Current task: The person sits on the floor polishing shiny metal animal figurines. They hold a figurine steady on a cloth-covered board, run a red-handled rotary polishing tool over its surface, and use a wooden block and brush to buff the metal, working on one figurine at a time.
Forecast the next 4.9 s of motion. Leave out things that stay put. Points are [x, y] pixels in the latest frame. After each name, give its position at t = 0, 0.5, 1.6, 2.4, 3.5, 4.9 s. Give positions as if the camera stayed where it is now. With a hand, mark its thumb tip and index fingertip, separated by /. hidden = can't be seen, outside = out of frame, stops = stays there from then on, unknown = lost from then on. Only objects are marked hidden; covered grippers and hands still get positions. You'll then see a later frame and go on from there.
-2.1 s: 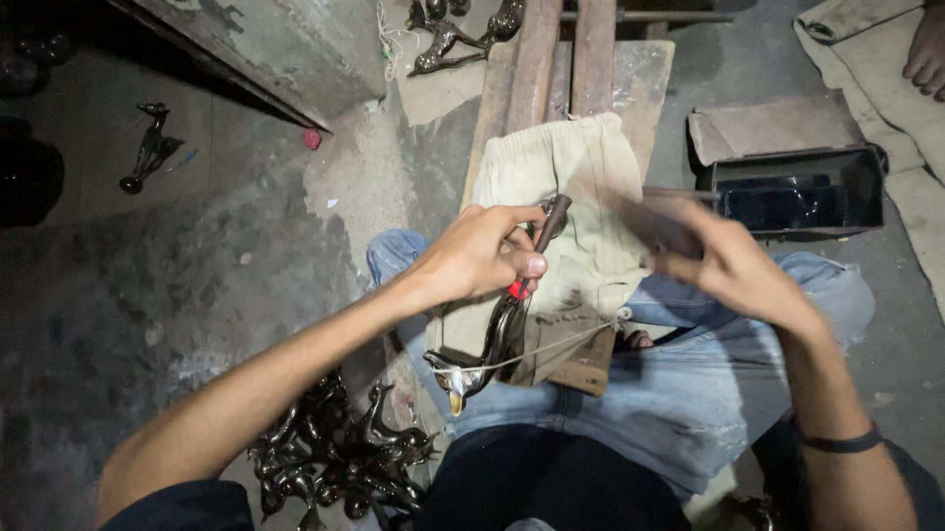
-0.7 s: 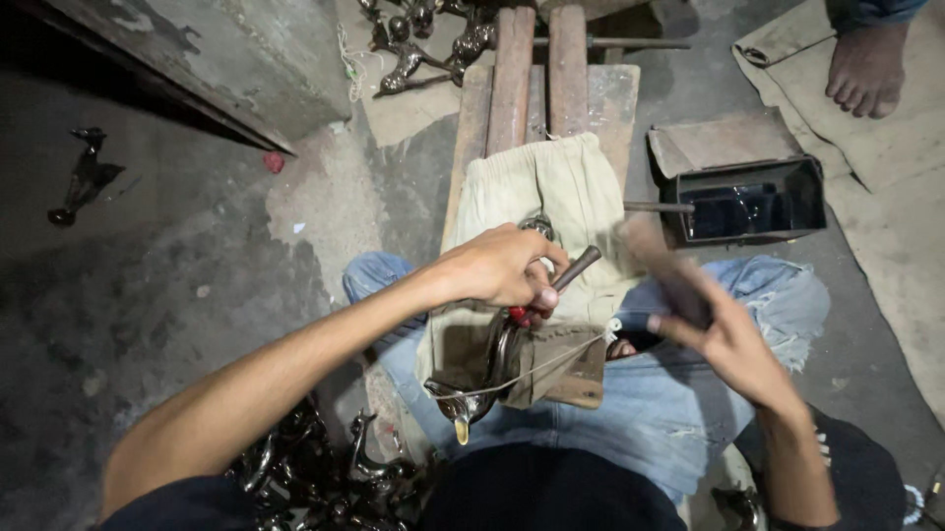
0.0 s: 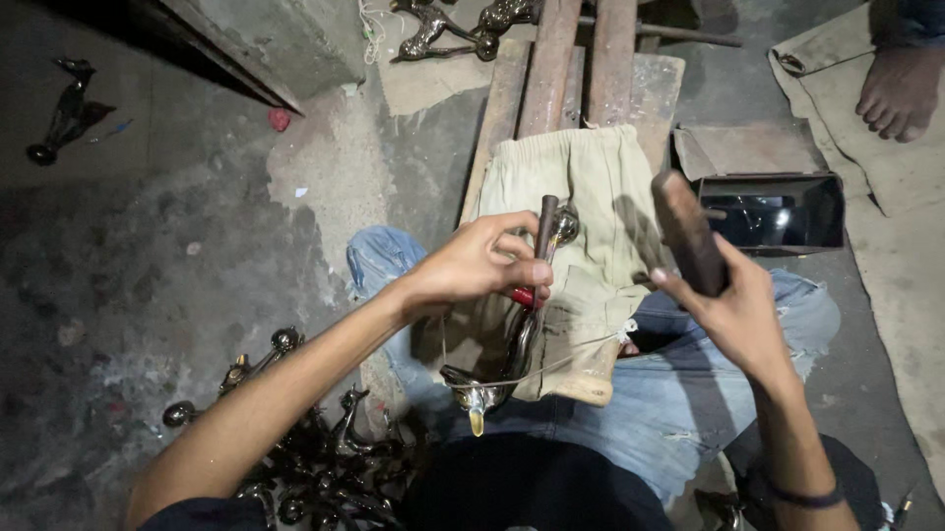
dark metal chisel: [543, 243] [554, 241] [549, 255] [573, 262] [559, 248] [546, 257]
wooden striking block: [690, 236] [652, 141] [705, 133] [663, 258] [640, 208] [680, 166]
left hand: [547, 269]/[546, 261] [561, 267]/[564, 252] [540, 280]/[542, 257] [559, 288]/[572, 249] [560, 271]/[564, 255] [545, 281]/[541, 253]
right hand: [658, 281]/[674, 249] [635, 205]/[643, 142] [649, 198]/[696, 123] [642, 294]/[658, 232] [638, 261]/[645, 213] [681, 205]/[653, 129]

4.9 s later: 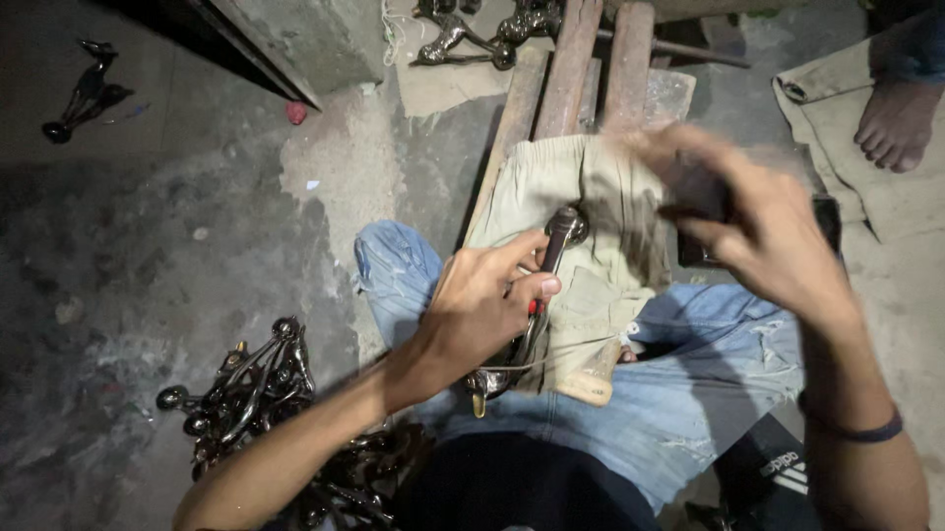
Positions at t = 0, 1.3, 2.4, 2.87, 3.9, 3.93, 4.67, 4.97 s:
dark metal chisel: [552, 258] [543, 261] [466, 236] [486, 210] [498, 165] [504, 168] [493, 200] [384, 248]
wooden striking block: [687, 177] [630, 265] [571, 321] [594, 282] [588, 251] [589, 252] [691, 316] [768, 322]
shiny metal animal figurine: [526, 327] [526, 327] [526, 327] [526, 310] [513, 293] [512, 295] [520, 289] [520, 289]
left hand: [550, 281]/[547, 254] [529, 282]/[547, 255] [482, 250]/[478, 229] [506, 221]/[505, 206] [520, 180]/[513, 161] [524, 183]/[518, 165] [511, 223]/[517, 206] [440, 267]/[420, 272]
right hand: [686, 215]/[663, 139] [638, 312]/[639, 247] [536, 347]/[571, 309] [545, 322]/[573, 285] [533, 295]/[566, 256] [535, 296]/[566, 257] [641, 346]/[665, 322] [713, 335]/[754, 335]

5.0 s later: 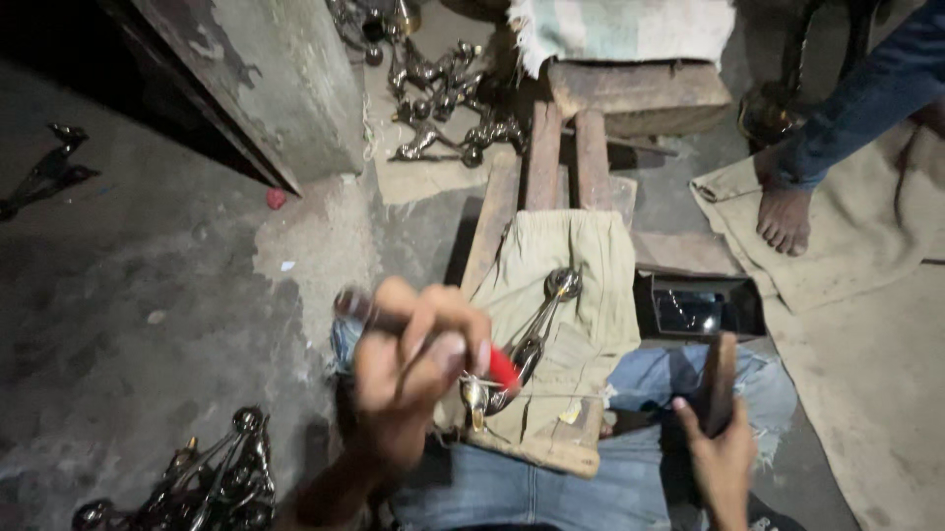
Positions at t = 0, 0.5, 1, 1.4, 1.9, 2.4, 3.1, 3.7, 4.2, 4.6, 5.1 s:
dark metal chisel: [396, 323] hidden hidden hidden [481, 269] [541, 310] [529, 299] [553, 299] [547, 303] [547, 314] [555, 307]
wooden striking block: [719, 386] [693, 376] [692, 377] [690, 377] [674, 357] [652, 347] [628, 358] [657, 262] [628, 254] [606, 278] [650, 300]
left hand: [450, 340]/[430, 345] [517, 528]/[527, 519] outside/[496, 530] outside/[509, 468] [510, 274]/[532, 249] [553, 326]/[552, 277] [541, 329]/[539, 297] [551, 325]/[557, 285] [539, 321]/[551, 287] [539, 336]/[543, 301] [557, 333]/[562, 289]
right hand: [674, 401]/[709, 399] [666, 397]/[699, 388] [665, 398]/[700, 385] [664, 399]/[698, 388] [634, 380]/[658, 363] [594, 342]/[617, 328] [574, 362]/[588, 346] [630, 299]/[643, 247] [643, 291]/[638, 225] [655, 312]/[637, 230] [629, 343]/[647, 278]

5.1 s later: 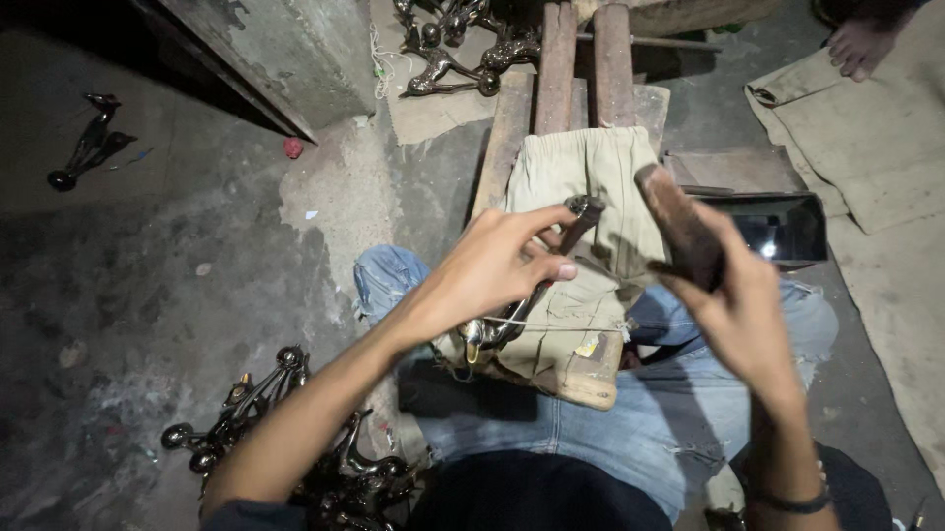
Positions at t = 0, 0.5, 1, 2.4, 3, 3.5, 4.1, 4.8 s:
dark metal chisel: [570, 240] [594, 244] [602, 252] [566, 251] [574, 251] [595, 256] [598, 261] [562, 235]
wooden striking block: [681, 227] [676, 260] [698, 259] [713, 231] [732, 186] [698, 245] [701, 256] [712, 251]
left hand: [572, 267]/[579, 220] [578, 276]/[597, 234] [576, 278]/[606, 237] [549, 268]/[566, 236] [560, 266]/[575, 239] [549, 273]/[593, 241] [573, 284]/[596, 249] [561, 265]/[578, 230]
right hand: [656, 275]/[677, 202] [647, 295]/[677, 254] [655, 305]/[688, 246] [673, 268]/[703, 223] [690, 257]/[709, 172] [677, 277]/[690, 207] [668, 302]/[688, 239] [670, 290]/[697, 258]

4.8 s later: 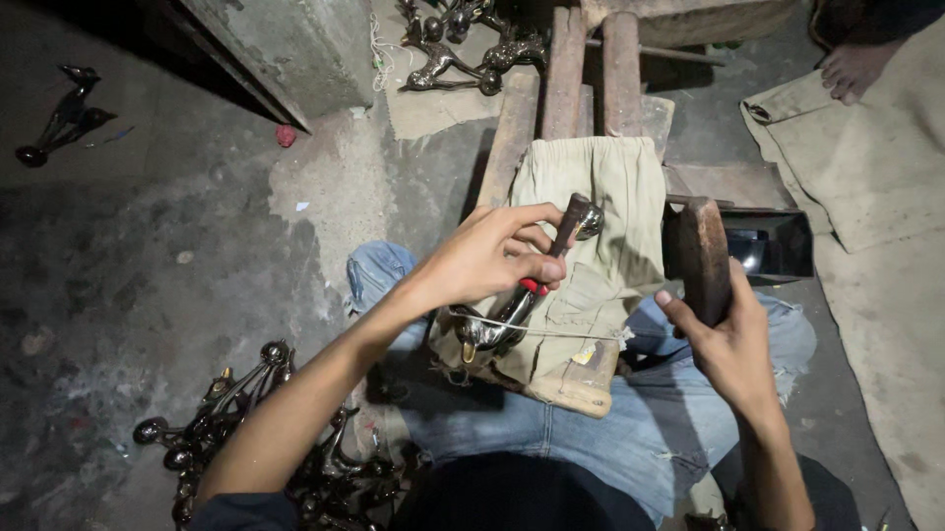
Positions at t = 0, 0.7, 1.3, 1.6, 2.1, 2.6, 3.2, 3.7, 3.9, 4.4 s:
dark metal chisel: [561, 240] [576, 248] [574, 247] [559, 241] [534, 242] [572, 256] [533, 212] [534, 206] [527, 184] [490, 218]
wooden striking block: [704, 263] [750, 167] [687, 199] [702, 128] [617, 191] [706, 210] [673, 292] [550, 309] [560, 266] [567, 270]
shiny metal animal figurine: [520, 302] [520, 302] [520, 302] [520, 302] [520, 302] [520, 302] [520, 302] [527, 296] [530, 296] [559, 292]
left hand: [559, 270]/[577, 236] [567, 270]/[589, 231] [553, 259]/[579, 223] [542, 259]/[555, 229] [535, 265]/[533, 238] [566, 275]/[585, 235] [548, 242]/[550, 216] [547, 232]/[546, 207] [546, 212]/[545, 186] [522, 248]/[508, 213]
right hand: [662, 299]/[689, 268] [679, 229]/[706, 153] [690, 232]/[690, 153] [673, 216]/[661, 126] [702, 215]/[638, 136] [653, 260]/[686, 201] [620, 327]/[644, 290] [527, 340]/[572, 263] [537, 313]/[571, 237] [586, 329]/[592, 220]

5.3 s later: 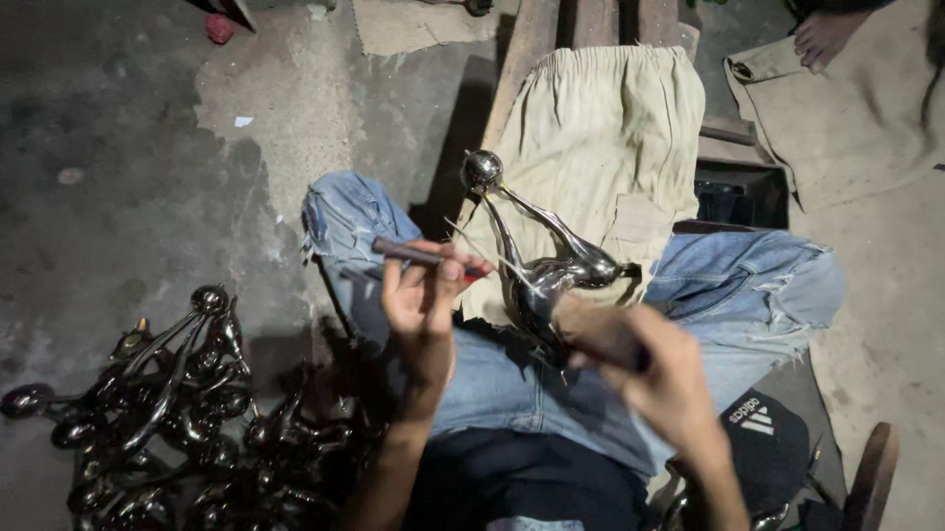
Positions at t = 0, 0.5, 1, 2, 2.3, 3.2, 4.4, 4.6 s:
dark metal chisel: [425, 258] [467, 283] [468, 286] [532, 213] [548, 213] [548, 210] [616, 210] [644, 231]
wooden striking block: [602, 332] [577, 389] [685, 289] [740, 310] [758, 275] [604, 164] [742, 304] [699, 294]
shiny metal animal figurine: [543, 270] [552, 263] [573, 234] [563, 234] stops
left hand: [455, 261]/[443, 249] [498, 297]/[490, 285] [497, 300]/[488, 288] [540, 238]/[553, 210] [558, 239]/[562, 219] [546, 226]/[556, 214] [601, 230]/[635, 200] [597, 242]/[642, 215]
right hand: [596, 362]/[603, 317] [602, 403]/[605, 346] [623, 302]/[648, 267] [670, 323]/[699, 306] [696, 296]/[720, 291] [681, 141]/[644, 138] [684, 304]/[716, 292] [658, 314]/[681, 308]

